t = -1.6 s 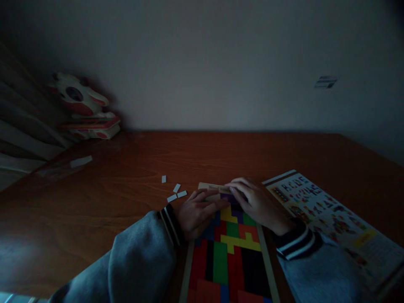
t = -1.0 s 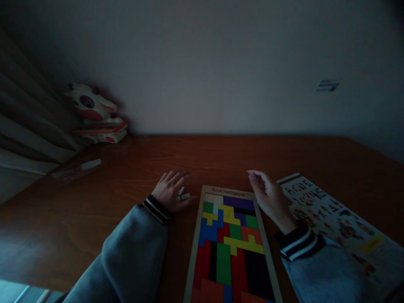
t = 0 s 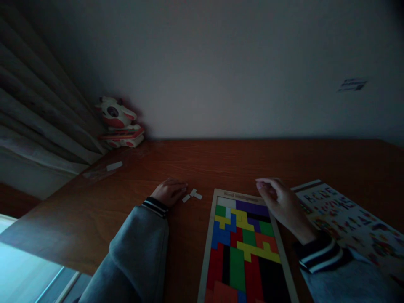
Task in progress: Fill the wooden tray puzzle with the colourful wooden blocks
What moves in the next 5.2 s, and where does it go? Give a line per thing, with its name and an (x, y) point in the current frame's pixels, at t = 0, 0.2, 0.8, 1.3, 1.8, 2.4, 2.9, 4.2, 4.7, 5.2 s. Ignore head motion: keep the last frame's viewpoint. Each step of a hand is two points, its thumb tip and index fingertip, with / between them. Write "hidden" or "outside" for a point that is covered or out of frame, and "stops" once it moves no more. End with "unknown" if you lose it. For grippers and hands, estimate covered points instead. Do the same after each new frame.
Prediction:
small white block: (198, 196) (198, 196) (198, 196) (198, 196) (198, 196) (198, 195) (196, 188) (231, 195) (234, 201) (234, 204)
left hand: (186, 191)/(189, 187) (186, 189)/(189, 185) (186, 200)/(189, 195) (186, 195)/(189, 191) (194, 197)/(198, 193) (202, 197)/(201, 194) (198, 192)/(197, 186) (236, 205)/(233, 189) (237, 210)/(237, 196) (237, 213)/(239, 200)
right hand: (258, 186)/(256, 182) (258, 186)/(256, 182) (257, 188)/(255, 183) (256, 189)/(254, 184) (255, 190)/(253, 184) (254, 190)/(252, 184) (255, 190)/(252, 184) (239, 197)/(234, 202) (235, 204)/(229, 201) (233, 208)/(226, 201)

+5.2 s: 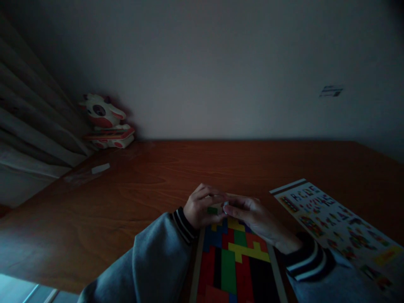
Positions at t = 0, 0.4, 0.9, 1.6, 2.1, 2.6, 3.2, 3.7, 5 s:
small white block: (225, 205) (210, 186) (209, 186) (208, 197) (201, 185) (201, 185) (201, 185) (202, 185) (206, 191)
left hand: (229, 215)/(230, 201) (214, 192)/(210, 183) (213, 193)/(210, 182) (210, 203)/(210, 191) (205, 191)/(200, 181) (205, 191)/(201, 182) (205, 191)/(201, 182) (206, 192)/(202, 183) (208, 199)/(207, 186)
right hand: (225, 209)/(218, 203) (240, 192)/(237, 194) (220, 185)/(219, 189) (211, 197)/(209, 197) (213, 202)/(210, 200) (217, 205)/(213, 205) (220, 206)/(212, 203) (223, 201)/(214, 200) (216, 196)/(214, 194)

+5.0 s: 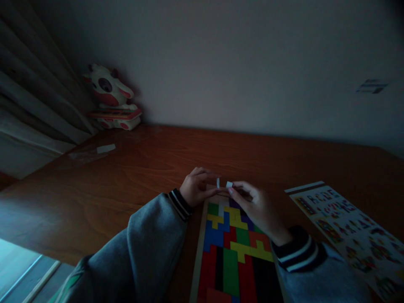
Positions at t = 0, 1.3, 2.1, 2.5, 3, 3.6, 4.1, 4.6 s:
small white block: (218, 183) (217, 182) (219, 186) (213, 196) (214, 194) hidden hidden hidden
left hand: (221, 191)/(220, 177) (222, 191)/(220, 177) (222, 194)/(221, 181) (214, 203)/(217, 189) (221, 203)/(223, 189) (208, 200)/(226, 191) (208, 185)/(217, 181) (208, 184)/(216, 180)
right hand: (230, 189)/(227, 187) (232, 200)/(223, 198) (233, 193)/(224, 185) (232, 195)/(223, 187) (226, 200)/(216, 195) (230, 198)/(219, 192) (224, 204)/(212, 195) (228, 204)/(212, 199)

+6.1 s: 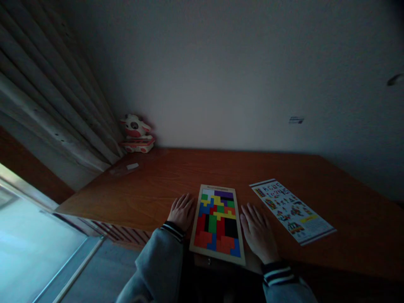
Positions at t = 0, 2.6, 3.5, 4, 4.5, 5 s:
wooden puzzle tray: (217, 221) (220, 203) (228, 196) (199, 182) (190, 195) (190, 195)
bunch of colourful wooden blocks: (217, 221) (220, 202) (228, 197) hidden hidden hidden
left hand: (192, 208)/(195, 199) (211, 235)/(208, 207) (223, 231)/(215, 201) (162, 199)/(168, 192) (178, 205)/(175, 196) (177, 203)/(177, 196)
right hand: (242, 220)/(241, 208) (235, 227)/(239, 213) (241, 219)/(239, 216) (188, 207)/(198, 185) (184, 217)/(196, 198) (188, 221)/(204, 197)

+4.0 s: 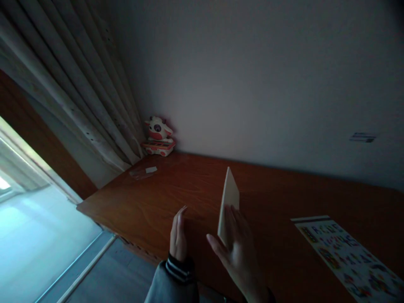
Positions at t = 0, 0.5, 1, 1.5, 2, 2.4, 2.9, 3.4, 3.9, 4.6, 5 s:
wooden puzzle tray: (229, 206) (213, 215) (212, 216) (228, 210) (274, 230) (279, 238) (272, 237) (263, 234) (256, 230) (267, 229) (269, 231)
left hand: (181, 217)/(188, 208) (198, 226)/(194, 214) (198, 226)/(198, 216) (210, 239)/(205, 211) (206, 228)/(203, 211) (205, 226)/(202, 212) (206, 227)/(204, 215) (214, 239)/(208, 216) (218, 244)/(214, 219) (217, 236)/(215, 216) (229, 245)/(232, 226)
right hand: (214, 239)/(228, 211) (205, 245)/(221, 223) (208, 251)/(231, 224) (229, 246)/(236, 225) (269, 254)/(273, 250) (297, 268)/(307, 262) (309, 276)/(317, 265) (288, 270)/(300, 261) (277, 262)/(289, 254) (286, 266)/(296, 251) (300, 272)/(304, 258)

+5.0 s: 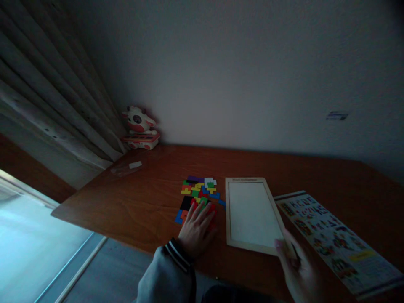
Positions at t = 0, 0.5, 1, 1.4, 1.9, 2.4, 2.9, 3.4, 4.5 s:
wooden puzzle tray: (251, 211) (263, 216) (256, 211) (254, 206) (252, 204) (252, 204) (252, 204) (251, 204) (246, 204)
left hand: (215, 230)/(217, 212) (209, 224)/(211, 209) (201, 222)/(195, 202) (200, 221)/(196, 203) (200, 222)/(197, 204) (196, 219)/(197, 203) (197, 222)/(202, 209) (196, 220)/(200, 205) (199, 224)/(203, 211)
right hand: (277, 244)/(282, 231) (291, 247)/(298, 235) (263, 251)/(269, 229) (254, 249)/(257, 224) (220, 222)/(223, 206) (203, 222)/(206, 206) (210, 223)/(209, 212) (239, 236)/(239, 222) (246, 238)/(242, 232)

